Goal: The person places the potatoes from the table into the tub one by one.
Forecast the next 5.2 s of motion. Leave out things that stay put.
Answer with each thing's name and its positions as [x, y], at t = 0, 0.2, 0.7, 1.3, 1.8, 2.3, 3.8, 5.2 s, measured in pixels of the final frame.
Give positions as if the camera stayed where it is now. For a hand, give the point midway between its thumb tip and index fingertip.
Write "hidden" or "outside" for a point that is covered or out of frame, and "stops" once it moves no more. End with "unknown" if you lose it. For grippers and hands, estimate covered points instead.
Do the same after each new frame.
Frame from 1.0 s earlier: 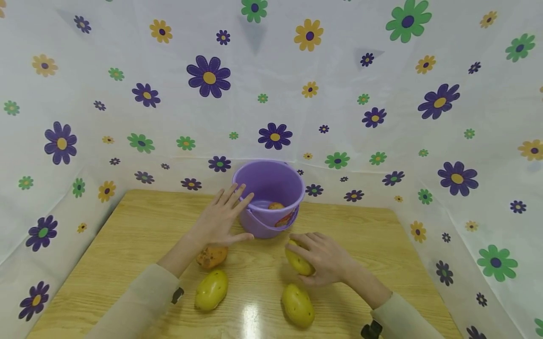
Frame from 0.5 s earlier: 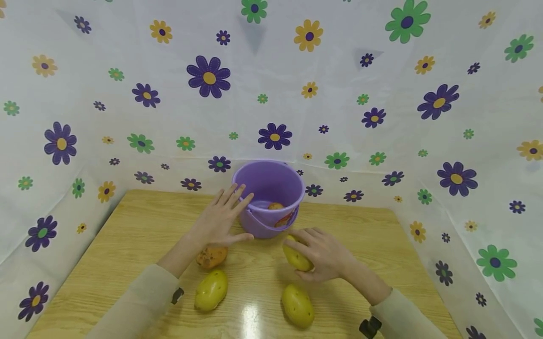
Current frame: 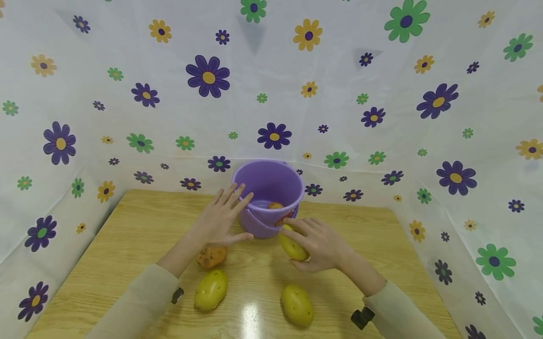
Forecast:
yellow potato: [294, 244] [291, 240] [291, 231] [289, 222] [287, 215] [286, 206] [279, 185] [275, 186]
right hand: [286, 243] [284, 240] [283, 230] [281, 220] [281, 213] [279, 205] [273, 185] [270, 187]

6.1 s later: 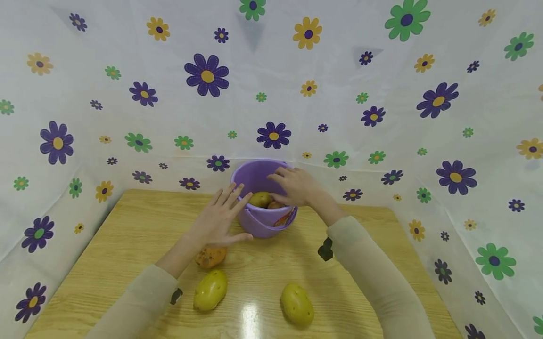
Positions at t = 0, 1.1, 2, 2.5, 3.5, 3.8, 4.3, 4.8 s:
right hand: [271, 186] [274, 193] [285, 223] [289, 239] [292, 282] [293, 288] [289, 297] [288, 303]

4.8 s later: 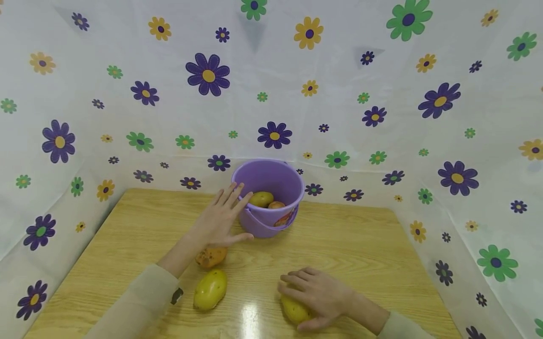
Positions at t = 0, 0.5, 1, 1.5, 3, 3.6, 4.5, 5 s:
yellow potato: [296, 307] [296, 307] [295, 307] [295, 307] [289, 293] [287, 283] [285, 266] [289, 252]
right hand: [288, 303] [287, 309] [288, 309] [288, 309] [282, 294] [280, 283] [279, 265] [283, 251]

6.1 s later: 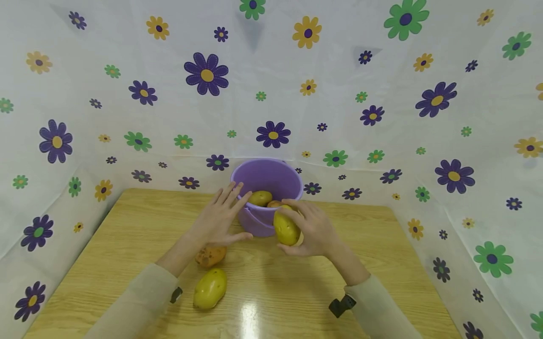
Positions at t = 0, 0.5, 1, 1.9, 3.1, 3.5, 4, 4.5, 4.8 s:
yellow potato: [287, 226] [284, 215] [283, 205] [280, 189] [277, 179] [277, 181] [277, 184] [275, 194] [275, 194]
right hand: [279, 225] [277, 215] [275, 204] [273, 190] [271, 179] [273, 181] [274, 184] [275, 181] [278, 179]

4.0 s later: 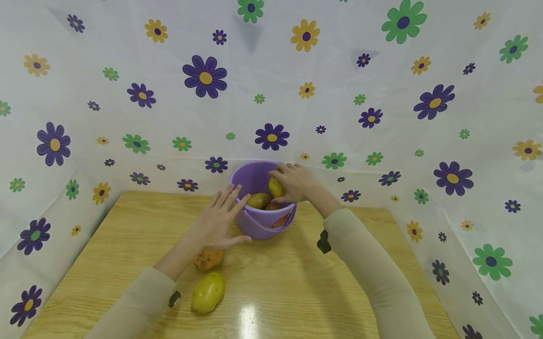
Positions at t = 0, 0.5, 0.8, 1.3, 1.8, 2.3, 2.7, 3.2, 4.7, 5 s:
left hand: [253, 214] [253, 213] [252, 213] [253, 213] [253, 213] [254, 213] [254, 214] [254, 213] [236, 245] [232, 251]
right hand: [272, 187] [274, 183] [276, 182] [278, 185] [278, 192] [279, 199] [281, 205] stops

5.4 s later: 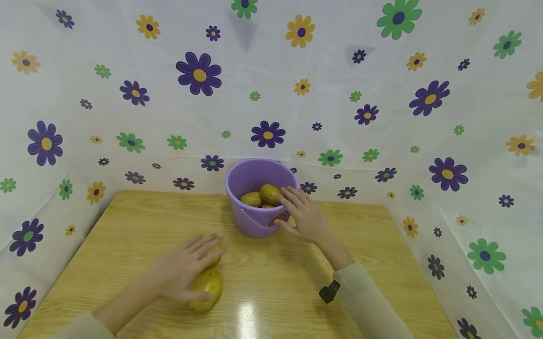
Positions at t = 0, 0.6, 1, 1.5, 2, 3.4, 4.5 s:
yellow potato: [205, 290] [205, 290] [205, 290] [206, 292] [207, 291] [214, 286] [222, 262]
left hand: [225, 268] [223, 286] [225, 292] [222, 292] [221, 292] [226, 287] [236, 261]

